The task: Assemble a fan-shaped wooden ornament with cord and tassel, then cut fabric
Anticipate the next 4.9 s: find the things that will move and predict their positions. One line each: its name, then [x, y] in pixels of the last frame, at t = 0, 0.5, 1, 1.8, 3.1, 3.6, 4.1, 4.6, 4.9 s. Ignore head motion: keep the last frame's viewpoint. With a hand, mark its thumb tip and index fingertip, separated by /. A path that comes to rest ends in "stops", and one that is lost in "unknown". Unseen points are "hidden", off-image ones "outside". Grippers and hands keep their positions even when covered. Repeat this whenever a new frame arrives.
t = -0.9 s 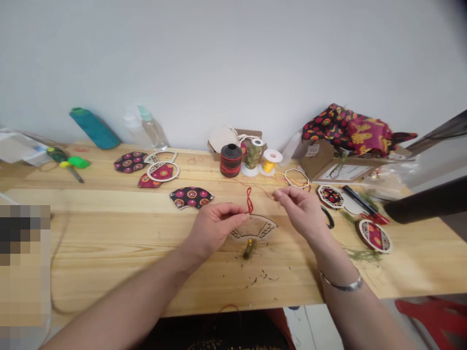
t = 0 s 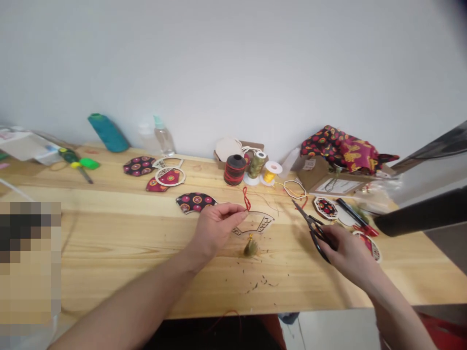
fan-shaped wooden ornament with red cord and tassel: [252, 223] [249, 225] [249, 225] [249, 226] [251, 226] [250, 226] [255, 229] [257, 231] [258, 236]
black-handled scissors: [314, 228] [294, 234] [289, 229] [287, 229] [290, 230] [302, 219] [299, 221] [305, 221] [309, 222]
left hand: [249, 214]/[247, 212] [249, 215]/[251, 214] [248, 216]/[250, 217] [249, 218]/[252, 221] [252, 221]/[255, 224] [249, 218]/[251, 218] [251, 220]/[252, 220] [252, 222]/[254, 223] [254, 226]/[257, 228]
right hand: [317, 239]/[314, 236] [300, 247]/[299, 230] [295, 240]/[300, 232] [299, 237]/[302, 230] [303, 237]/[308, 232] [311, 228]/[309, 220] [306, 220]/[306, 223] [259, 206]/[258, 209] [251, 205]/[251, 211]

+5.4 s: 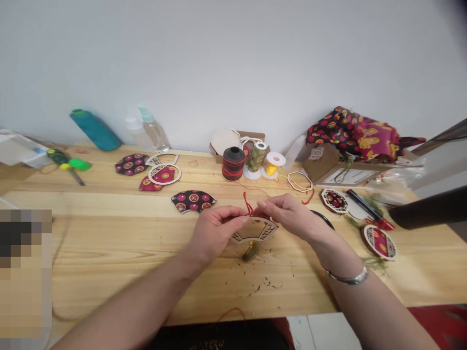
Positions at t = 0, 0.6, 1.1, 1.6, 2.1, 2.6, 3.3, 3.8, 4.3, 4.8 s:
right hand: [253, 204]/[253, 222] [252, 212]/[252, 215] [251, 214]/[248, 213] [251, 217]/[251, 214] [250, 220]/[251, 217] [249, 220]/[251, 218] [249, 219]/[250, 218] [251, 216]/[252, 218] stops

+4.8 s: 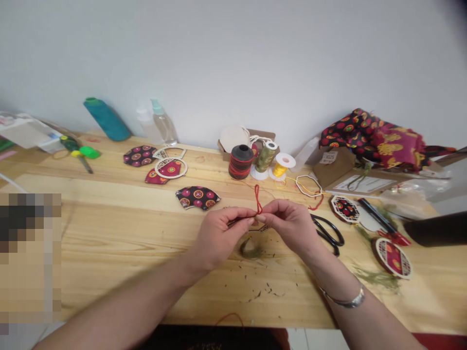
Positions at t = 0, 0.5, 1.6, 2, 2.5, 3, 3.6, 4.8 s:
fan-shaped wooden ornament with red cord and tassel: [255, 225] [253, 221] [258, 223] [264, 228] [264, 229] [261, 226] stops
right hand: [255, 216]/[261, 218] [259, 214]/[260, 214] [267, 206]/[260, 213] [268, 215]/[268, 214] [266, 217]/[267, 215] [266, 212]/[264, 207] [264, 216]/[263, 218] [262, 215]/[262, 216]

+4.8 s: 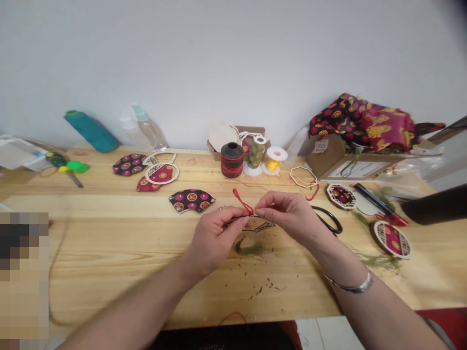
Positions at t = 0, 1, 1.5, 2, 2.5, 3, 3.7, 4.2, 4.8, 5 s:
left hand: [247, 219]/[253, 215] [242, 211]/[247, 211] [246, 218]/[254, 216] [248, 221]/[257, 220] [242, 214]/[248, 211] [243, 216]/[248, 214] stops
right hand: [254, 211]/[256, 213] [252, 216]/[257, 219] [251, 217]/[246, 207] [250, 213]/[254, 213] [250, 215]/[250, 213] [250, 214]/[249, 215] [253, 212]/[252, 214] [253, 212]/[252, 215] [252, 214]/[250, 216] [250, 216]/[250, 212]

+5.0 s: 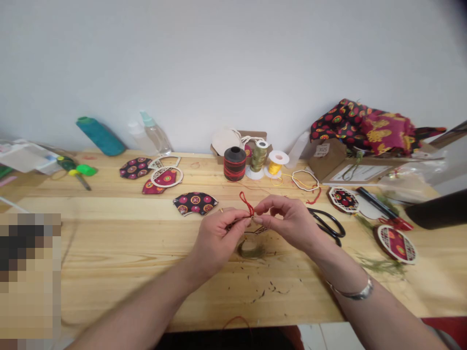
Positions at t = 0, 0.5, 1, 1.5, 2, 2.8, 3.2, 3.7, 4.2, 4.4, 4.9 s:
left hand: [248, 220]/[256, 217] [249, 222]/[257, 220] [252, 226]/[260, 227] [252, 224]/[260, 219] [250, 222]/[256, 217] [248, 219]/[252, 215] [249, 219]/[254, 215] [247, 218]/[252, 221] stops

